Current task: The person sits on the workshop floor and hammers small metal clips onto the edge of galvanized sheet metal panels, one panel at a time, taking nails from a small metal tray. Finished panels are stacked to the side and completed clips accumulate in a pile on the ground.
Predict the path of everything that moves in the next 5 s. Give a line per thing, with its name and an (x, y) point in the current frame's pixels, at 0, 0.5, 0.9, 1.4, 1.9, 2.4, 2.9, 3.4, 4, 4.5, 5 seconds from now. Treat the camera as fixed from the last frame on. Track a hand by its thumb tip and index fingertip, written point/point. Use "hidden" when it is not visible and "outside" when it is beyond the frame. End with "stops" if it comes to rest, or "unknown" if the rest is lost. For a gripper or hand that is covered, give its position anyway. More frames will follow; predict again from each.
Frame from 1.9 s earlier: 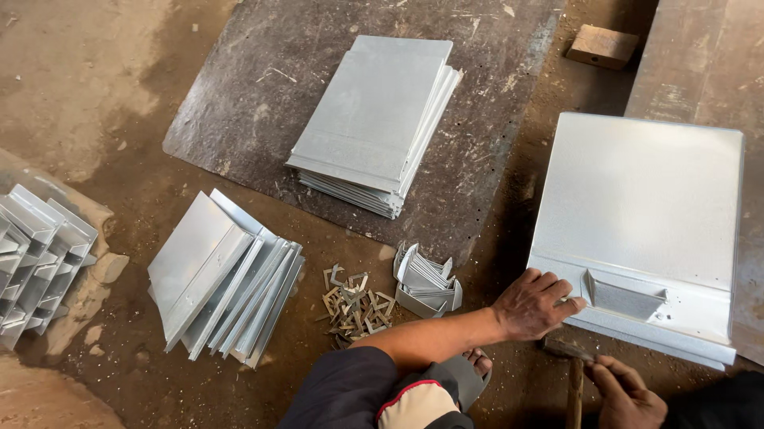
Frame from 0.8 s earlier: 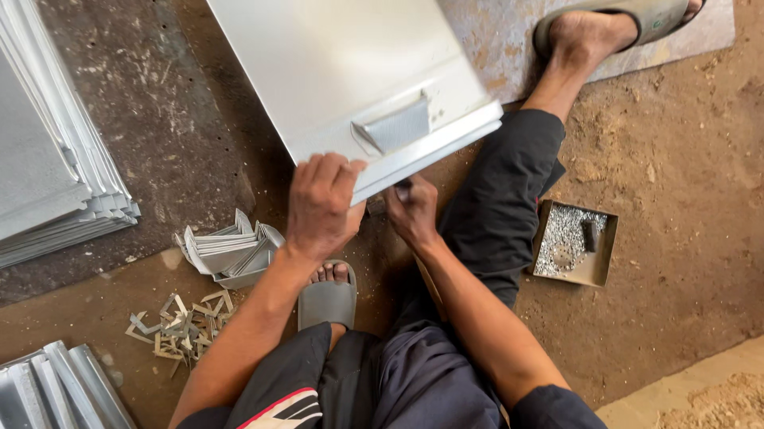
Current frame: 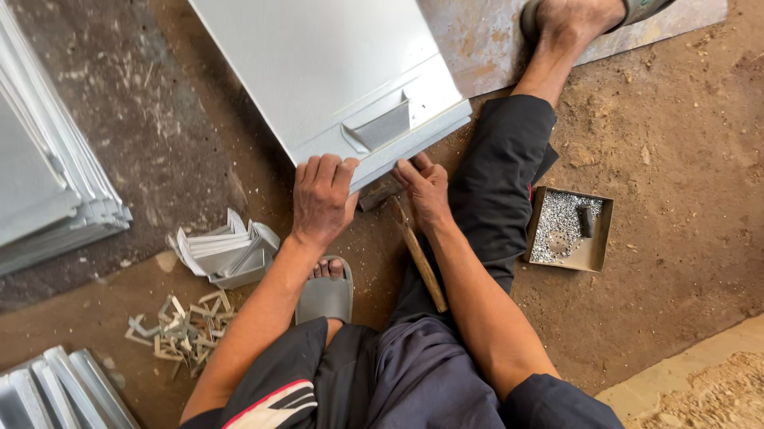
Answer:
wooden-handled hammer: (406, 235) (398, 229) (364, 174) (355, 177) (395, 184) (382, 166) (454, 247) (422, 194) (391, 169) (398, 239) (410, 224)
galvanized panel with attached handle: (328, 66) (331, 71) (338, 65) (342, 68) (344, 68) (330, 48) (345, 65) (341, 60) (332, 42) (330, 29) (333, 25)
left hand: (357, 194)/(355, 164) (371, 110)/(368, 110) (371, 114)/(371, 112) (373, 112)/(372, 109) (374, 113)/(371, 106) (370, 114)/(368, 103) (371, 115)/(369, 107) (372, 117)/(369, 108) (370, 113)/(366, 104) (372, 109)/(369, 98) (378, 103)/(372, 94)
right hand: (403, 165)/(400, 154) (420, 253)/(421, 261) (413, 206)/(425, 226) (408, 209)/(417, 224) (420, 209)/(421, 228) (415, 206)/(416, 224) (424, 224)/(418, 234) (436, 234)/(433, 259) (411, 198)/(415, 211) (396, 252)/(412, 268) (544, 205)/(548, 205)

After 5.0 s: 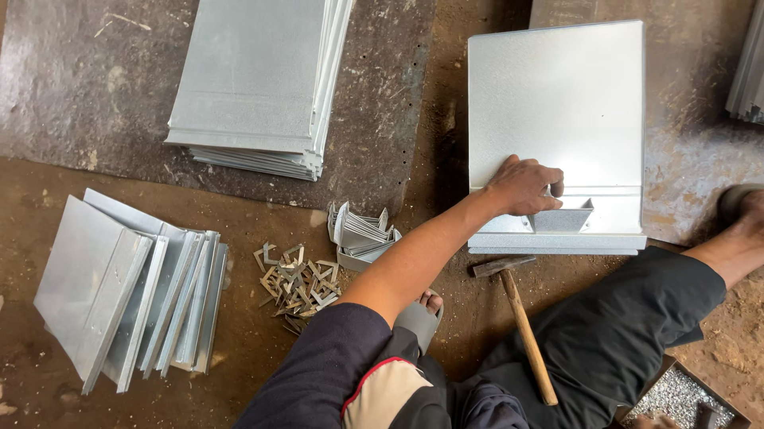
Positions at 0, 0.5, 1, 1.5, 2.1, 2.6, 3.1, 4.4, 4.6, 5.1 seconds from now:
wooden-handled hammer: (521, 316) (521, 316) (521, 316) (521, 316) (521, 316) (559, 331) (547, 273) (562, 292) (573, 289) (560, 294)
galvanized panel with attached handle: (556, 137) (552, 145) (546, 153) (545, 157) (574, 163) (547, 168) (543, 169) (550, 171) (551, 173) (552, 166)
left hand: (556, 209)/(553, 199) (519, 251)/(522, 223) (503, 263)/(525, 240) (504, 262)/(525, 238) (529, 260)/(544, 233) (502, 272)/(522, 250) (503, 268)/(523, 248) (500, 261)/(518, 245) stops
right hand: (662, 388)/(666, 390) outside (583, 330)/(586, 325) (515, 282)/(511, 279) (527, 275)/(539, 273) (560, 364)/(549, 377) (549, 302)/(547, 326) (547, 314)/(543, 328) (562, 318)/(550, 329) (542, 315)/(544, 323)

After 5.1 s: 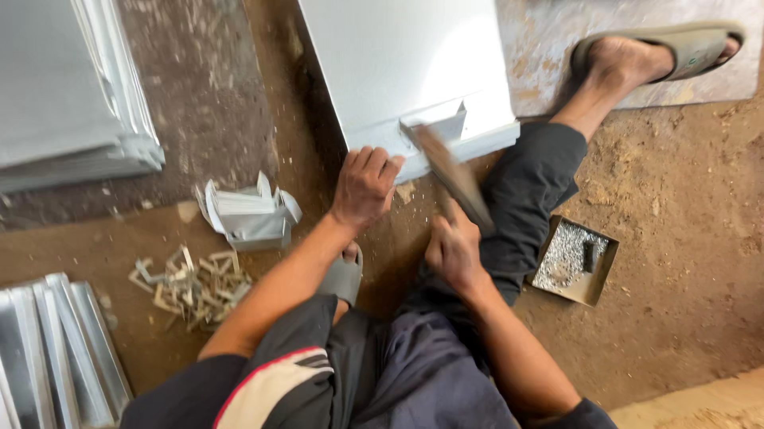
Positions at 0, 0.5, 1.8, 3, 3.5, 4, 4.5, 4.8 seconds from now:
wooden-handled hammer: (450, 193) (426, 167) (421, 218) (421, 223) (423, 229) stops
galvanized panel with attached handle: (408, 62) (407, 52) (51, 33) outside stops
galvanized sheet metal panel: (48, 83) (48, 83) (48, 83) outside outside (361, 39) (391, 63) (394, 83)
left hand: (390, 179)/(400, 159) (390, 181)/(401, 158) outside (7, 153)/(34, 163) outside (386, 151)/(390, 117) (400, 165)/(425, 143) (343, 186)/(335, 158)
right hand: (439, 219)/(444, 225) (437, 202)/(445, 222) (417, 235)/(423, 248) (414, 238)/(420, 253) (410, 244)/(420, 262) (413, 242)/(422, 239) (407, 241)/(415, 237) (409, 249)/(415, 237)

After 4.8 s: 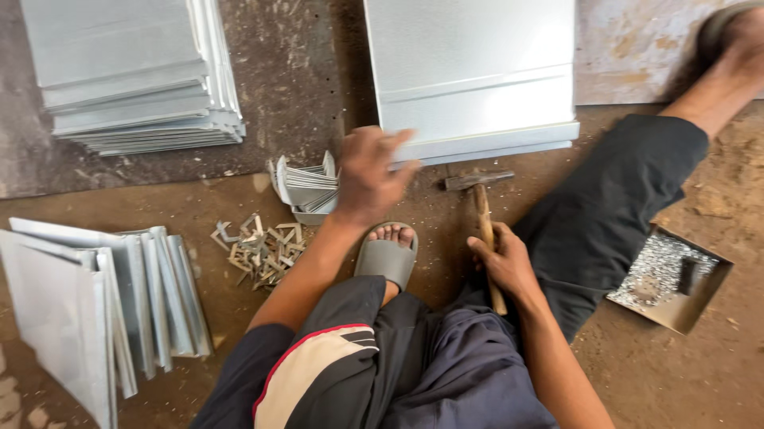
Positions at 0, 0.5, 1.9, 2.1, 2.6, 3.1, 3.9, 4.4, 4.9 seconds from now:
wooden-handled hammer: (485, 224) (484, 224) (508, 239) (508, 239) (508, 239) (508, 239) (508, 239) (506, 229) (565, 193)
galvanized sheet metal panel: (472, 60) (489, 33) (489, 33) (489, 33) (489, 33) (481, 26) (523, 34) (479, 29) (478, 37)
folded metal handle clip: hidden (319, 205) (482, 114) (484, 113) (480, 114) (491, 111) (504, 86) (487, 118) (490, 119)
left hand: (408, 168)/(402, 138) (323, 227)/(323, 219) (474, 110)/(474, 106) (476, 111)/(476, 106) (517, 221)/(528, 195) (481, 158)/(500, 94) (478, 146)/(504, 62) (457, 153)/(489, 103) (486, 168)/(488, 105)
right hand: (469, 239)/(478, 227) (465, 231)/(472, 228) (638, 281)/(638, 287) (652, 279)/(646, 285) (621, 236)/(623, 231) (508, 199)/(507, 196) (501, 140)/(507, 138) (480, 244)/(493, 254) (539, 220)/(527, 247)

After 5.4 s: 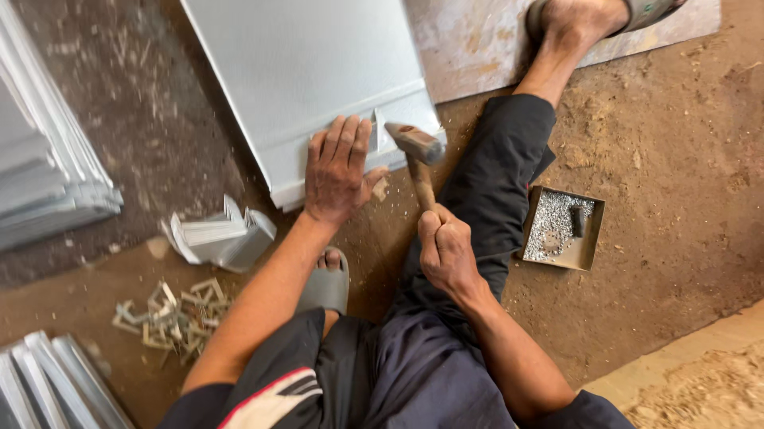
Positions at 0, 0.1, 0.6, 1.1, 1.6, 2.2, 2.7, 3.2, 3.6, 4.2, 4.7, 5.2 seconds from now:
wooden-handled hammer: (423, 185) (414, 182) (433, 190) (417, 177) (476, 226) (429, 186) (444, 183) (423, 187) (418, 174) (440, 168) (432, 177) (417, 251)
galvanized sheet metal panel: (313, 74) (314, 76) (313, 80) (308, 62) (317, 85) (310, 71) (309, 67) (316, 83) (311, 67) (309, 74) (309, 71) (324, 102)
left hand: (386, 171)/(364, 120) (387, 172)/(365, 121) (384, 172)/(364, 122) (385, 173)/(365, 122) (384, 172)/(365, 121) (385, 171)/(365, 118) (385, 173)/(365, 120) (384, 172)/(365, 120) (386, 176)/(368, 123) (386, 176)/(366, 122) (384, 173)/(365, 121) (374, 185)/(358, 133)
right hand: (424, 205)/(428, 231) (423, 208)/(427, 231) (432, 210)/(424, 246) (421, 211)/(421, 233) (430, 220)/(423, 236) (420, 211)/(419, 230) (438, 211)/(427, 237) (419, 203)/(424, 224) (419, 201)/(425, 224) (435, 185)/(429, 218) (441, 186)/(436, 224) (494, 227)/(500, 216)

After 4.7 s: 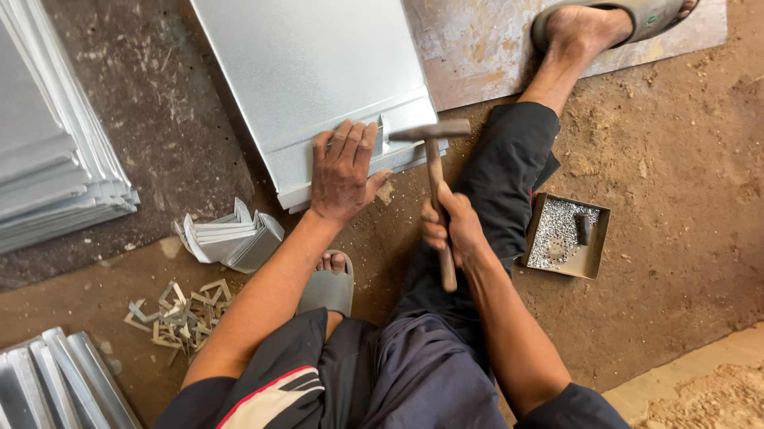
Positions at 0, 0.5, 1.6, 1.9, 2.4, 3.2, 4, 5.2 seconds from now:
wooden-handled hammer: (436, 179) (420, 252) (420, 252) (420, 252) (420, 252) (425, 178) (428, 171) (430, 177)
galvanized sheet metal panel: (319, 77) (325, 105) (316, 61) (320, 70) (328, 85) (328, 82) (327, 84) (324, 86)
left hand: (390, 177)/(372, 126) (380, 188)/(365, 137) (370, 188)/(371, 131) (365, 176)/(372, 117) (369, 179)/(374, 117) (358, 172)/(375, 133) stops
right hand: (445, 189)/(440, 227) (498, 231)/(504, 220) (420, 211)/(420, 205) (393, 198)/(394, 194) (401, 205)/(408, 193) (432, 207)/(433, 235) (432, 207)/(427, 239) (425, 205)/(427, 231)

